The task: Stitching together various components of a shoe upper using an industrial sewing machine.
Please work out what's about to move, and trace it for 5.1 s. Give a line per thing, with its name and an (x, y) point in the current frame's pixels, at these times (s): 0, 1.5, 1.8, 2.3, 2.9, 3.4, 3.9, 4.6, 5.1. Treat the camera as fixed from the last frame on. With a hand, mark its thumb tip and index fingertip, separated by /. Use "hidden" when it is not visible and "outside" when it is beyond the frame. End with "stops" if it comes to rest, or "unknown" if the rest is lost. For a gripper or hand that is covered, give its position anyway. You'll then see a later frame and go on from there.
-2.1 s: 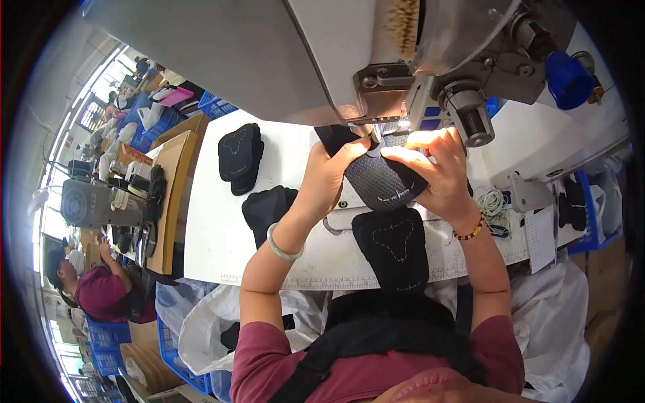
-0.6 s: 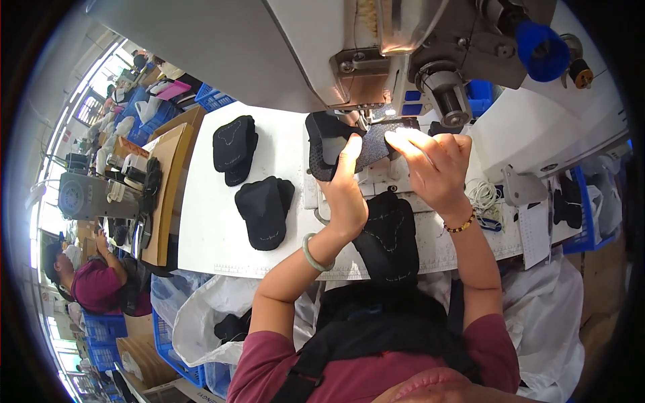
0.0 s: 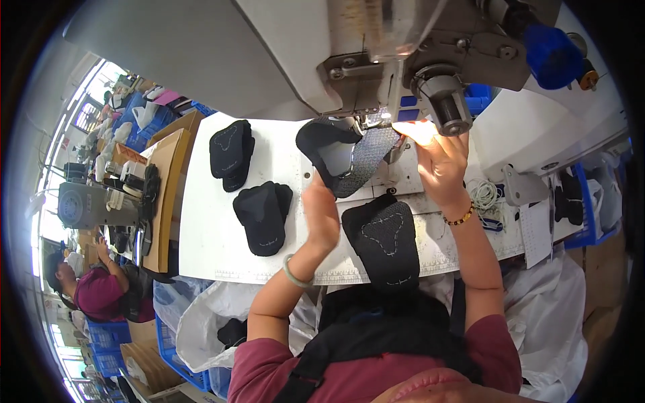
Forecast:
black mesh shoe tongue with patch: (348, 156) (369, 158) (367, 156) (377, 146) (376, 152) (362, 151) (361, 145) (366, 143) (369, 142)
left hand: (294, 186)/(325, 155) (351, 179)/(347, 136) (348, 175)/(329, 126) (361, 175)/(374, 155) (357, 165)/(370, 148) (343, 151)/(355, 141) (340, 141)/(346, 132) (339, 144)/(354, 135) (335, 154)/(353, 143)
right hand: (415, 142)/(402, 127) (402, 163)/(394, 157) (403, 164)/(394, 160) (403, 161)/(396, 155) (404, 156)/(397, 152) (388, 167)/(380, 155) (382, 158)/(378, 146) (385, 155)/(381, 135) (378, 167)/(372, 152)

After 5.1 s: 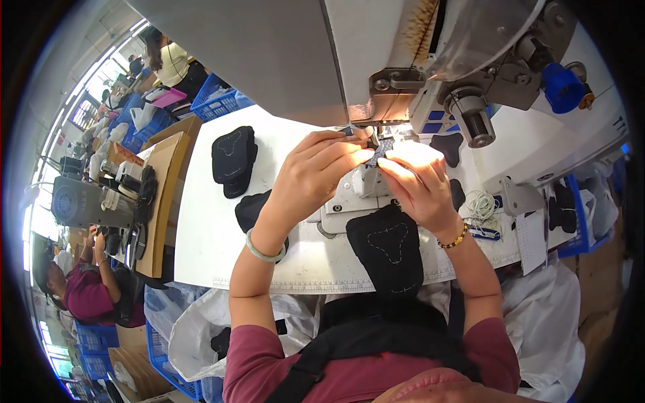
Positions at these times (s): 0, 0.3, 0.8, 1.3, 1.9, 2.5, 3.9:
black mesh shoe tongue with patch: (379, 153) (380, 150) (379, 148) (369, 177) (384, 174) (374, 165) (350, 146)
left hand: (345, 164)/(365, 153) (345, 165)/(363, 154) (354, 178)/(373, 157) (342, 186)/(369, 162) (354, 192)/(371, 160) (351, 168)/(365, 148) (346, 116)/(346, 115)
right hand: (386, 177)/(382, 163) (390, 179)/(384, 163) (394, 170)/(390, 152) (391, 177)/(395, 162) (401, 188)/(405, 182) (398, 180)/(393, 172) (391, 176)/(383, 160)

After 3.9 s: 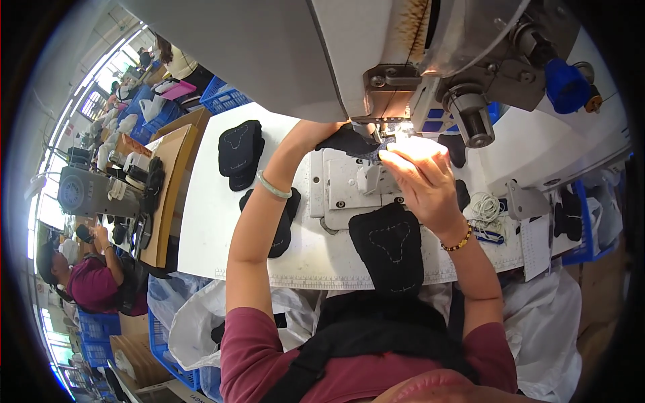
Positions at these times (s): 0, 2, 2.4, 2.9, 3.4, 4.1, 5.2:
black mesh shoe tongue with patch: (355, 142) (359, 173) (378, 176) (383, 177) (383, 171) (379, 170) (378, 166)
left hand: (351, 111)/(352, 111) (353, 152)/(359, 138) (371, 169)/(373, 156) (379, 165)/(380, 157) (377, 151)/(373, 137) (371, 151)/(367, 136) (362, 142)/(366, 137)
right hand: (394, 173)/(385, 157) (396, 185)/(380, 172) (405, 180)/(399, 164) (413, 177)/(410, 165) (410, 174)/(404, 156) (408, 174)/(397, 158) (416, 168)/(402, 152)

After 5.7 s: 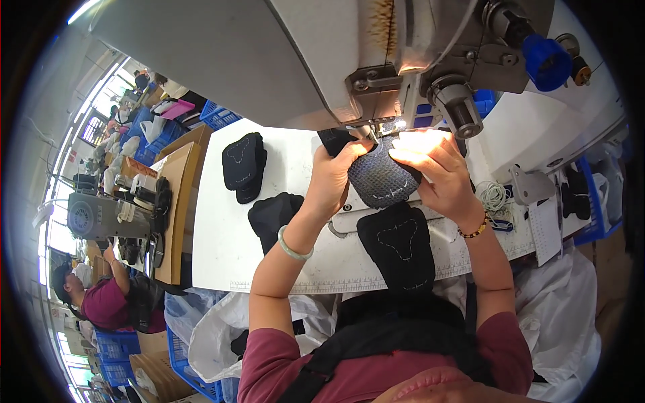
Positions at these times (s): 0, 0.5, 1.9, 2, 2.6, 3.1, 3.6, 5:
black mesh shoe tongue with patch: (377, 166) (377, 165) (273, 225) stops
black mesh shoe tongue with chalk marks: (398, 246) (398, 246) (398, 246) (404, 251) (404, 244) (379, 193) (383, 186) (363, 195)
small black Y-shaped patch: hidden hidden (452, 186) (452, 185) (407, 242) (387, 192) (385, 177) (364, 176)
left hand: (361, 143)/(368, 139) (360, 142)/(366, 138) (368, 248)/(362, 219) (386, 251)/(379, 221) (401, 253)/(398, 226) (369, 185)/(385, 178) (384, 188)/(390, 184) (352, 173)/(361, 165)
right hand: (415, 167)/(397, 153) (415, 166)/(403, 153) (455, 197)/(461, 190) (457, 195)/(462, 190) (405, 260)/(408, 257) (399, 203)/(405, 197) (402, 187)/(405, 192) (396, 196)/(379, 202)

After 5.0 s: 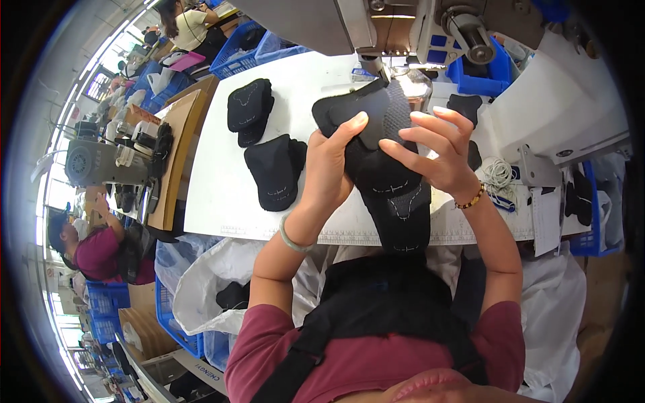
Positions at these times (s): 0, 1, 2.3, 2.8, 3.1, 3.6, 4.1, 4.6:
black mesh shoe tongue with chalk marks: (369, 136) (386, 117) (386, 116) (384, 108) (384, 104) (380, 103) (372, 106) (376, 108)
small black Y-shaped patch: (371, 119) (380, 97) (386, 98) (374, 88) (368, 86) (364, 91) (360, 106) (361, 109)
left hand: (359, 113)/(369, 108) (367, 84)/(379, 82) (375, 91)/(384, 90) (371, 88)/(379, 83) (369, 89)/(374, 85) (371, 94)/(371, 82) (378, 104)/(374, 89) (364, 85)/(368, 82)
right hand: (402, 147)/(384, 147) (400, 128)/(397, 102) (407, 130)/(395, 106) (420, 133)/(394, 113) (419, 130)/(403, 113) (417, 123)/(411, 106) (442, 103)/(430, 85) (439, 96)/(439, 82)

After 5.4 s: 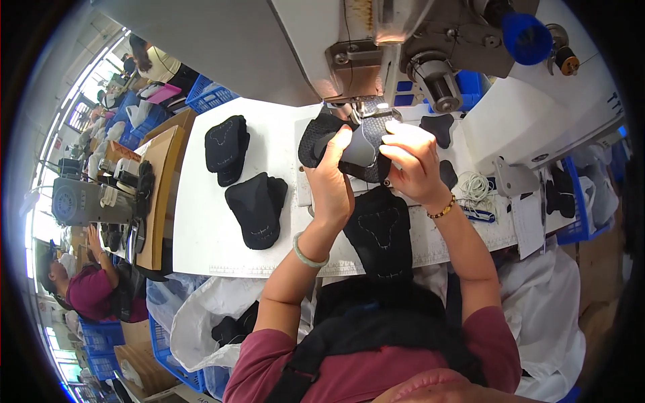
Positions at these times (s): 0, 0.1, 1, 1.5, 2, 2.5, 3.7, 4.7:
black mesh shoe tongue with chalk marks: (353, 144) (353, 145) (362, 146) (377, 149) (367, 145) (355, 140) (364, 132) (337, 150)
small black Y-shaped patch: (357, 147) (357, 148) (365, 150) (379, 154) (369, 144) (354, 132) (354, 130) (332, 149)
left hand: (337, 132)/(344, 124) (342, 134)/(343, 132) (355, 166)/(333, 120) (354, 166)/(367, 146) (348, 154)/(359, 136) (338, 140)/(346, 128) (331, 148)/(350, 135) (341, 152)/(342, 128)
right hand: (384, 158)/(381, 148) (385, 161)/(379, 151) (396, 155)/(391, 148) (402, 152)/(398, 148) (392, 157)/(387, 151) (375, 157)/(370, 145) (373, 159)/(368, 148) (378, 145)/(378, 129)

